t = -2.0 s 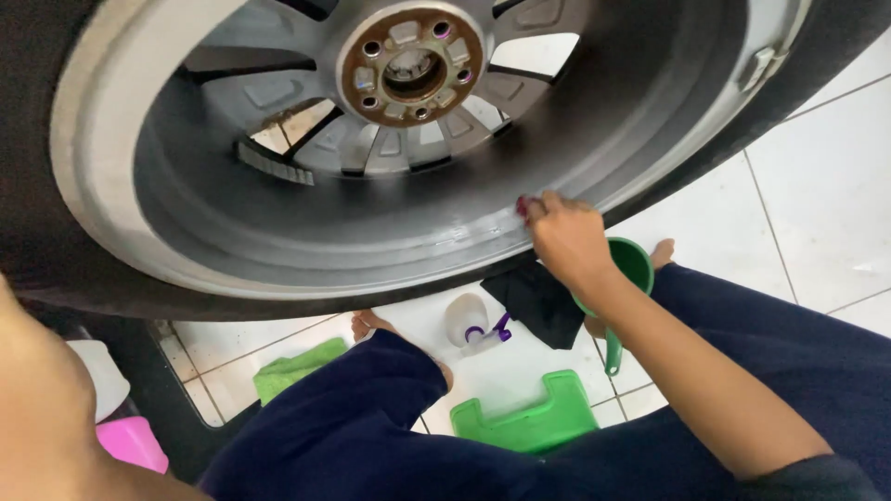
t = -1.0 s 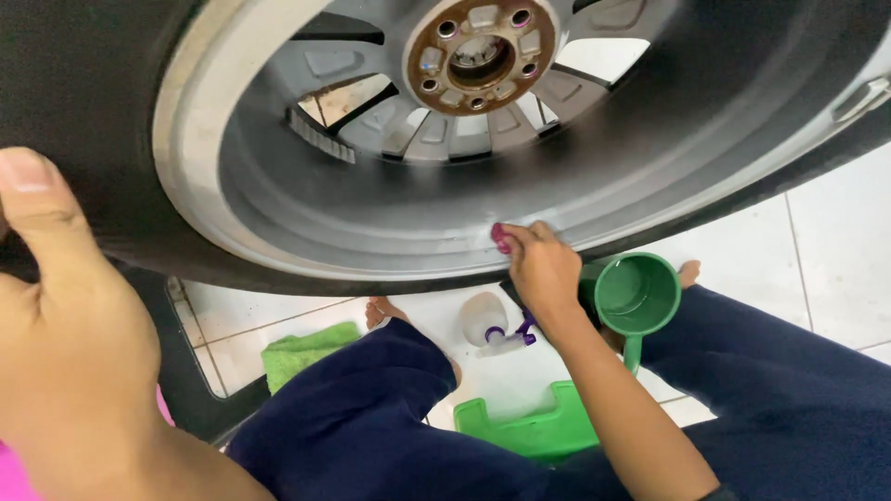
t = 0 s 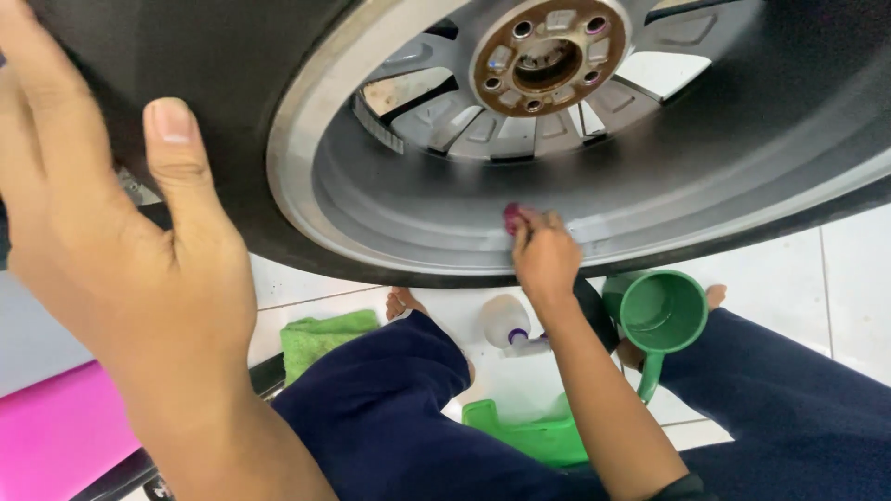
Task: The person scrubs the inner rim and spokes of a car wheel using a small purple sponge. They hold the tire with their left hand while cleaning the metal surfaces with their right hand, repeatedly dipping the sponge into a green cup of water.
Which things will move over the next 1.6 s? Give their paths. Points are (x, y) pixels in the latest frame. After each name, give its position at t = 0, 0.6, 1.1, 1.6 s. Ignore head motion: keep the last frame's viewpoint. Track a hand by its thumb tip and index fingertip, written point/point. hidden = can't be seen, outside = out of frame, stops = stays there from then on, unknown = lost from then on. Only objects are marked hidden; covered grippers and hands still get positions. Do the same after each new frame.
small purple sponge: (514, 218) (471, 207) (415, 188) (393, 184)
left hand: (150, 100)/(6, 5) (151, 97)/outside (143, 89)/outside (133, 89)/outside
right hand: (522, 226)/(518, 214) (475, 210)/(476, 200) (422, 191)/(425, 183) (398, 184)/(402, 176)

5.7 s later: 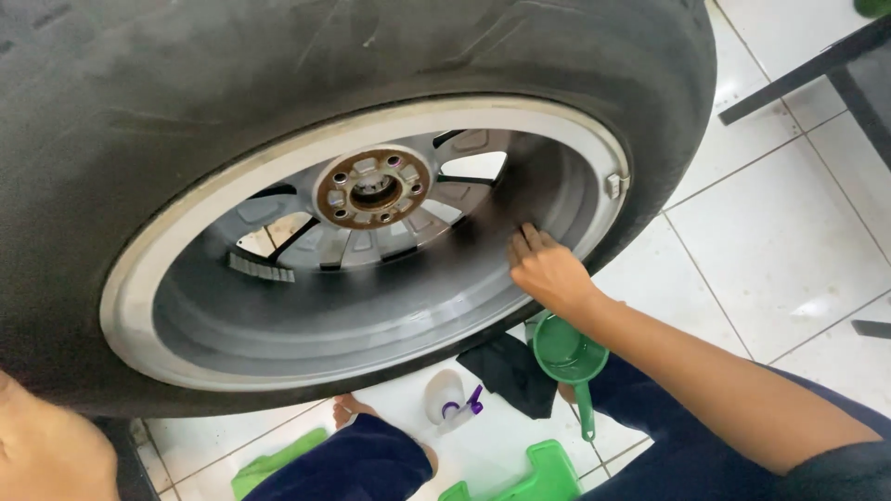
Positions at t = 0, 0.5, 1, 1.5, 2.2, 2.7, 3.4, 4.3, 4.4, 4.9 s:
small purple sponge: hidden hidden hidden hidden (438, 253) (406, 273) (333, 297) (309, 277) (303, 269) (306, 268)
right hand: (525, 254)/(515, 239) (504, 258)/(496, 243) (519, 238)/(502, 215) (514, 225)/(502, 207) (462, 275)/(438, 250) (409, 277)/(403, 267) (331, 286)/(331, 285) (324, 278)/(322, 289) (325, 273)/(320, 284) (317, 267)/(335, 278)

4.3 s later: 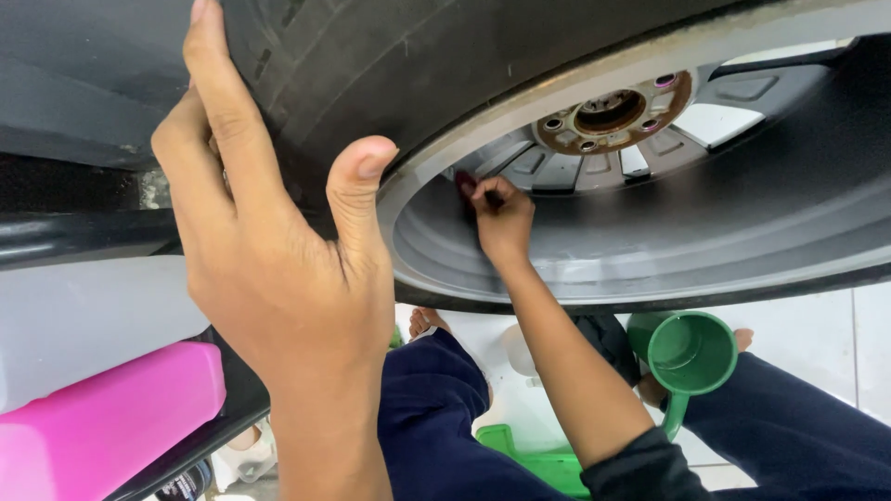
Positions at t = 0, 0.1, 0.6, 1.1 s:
right hand: (478, 192)/(477, 203) (480, 187)/(478, 198) (476, 177)/(494, 197) (471, 192)/(486, 215)

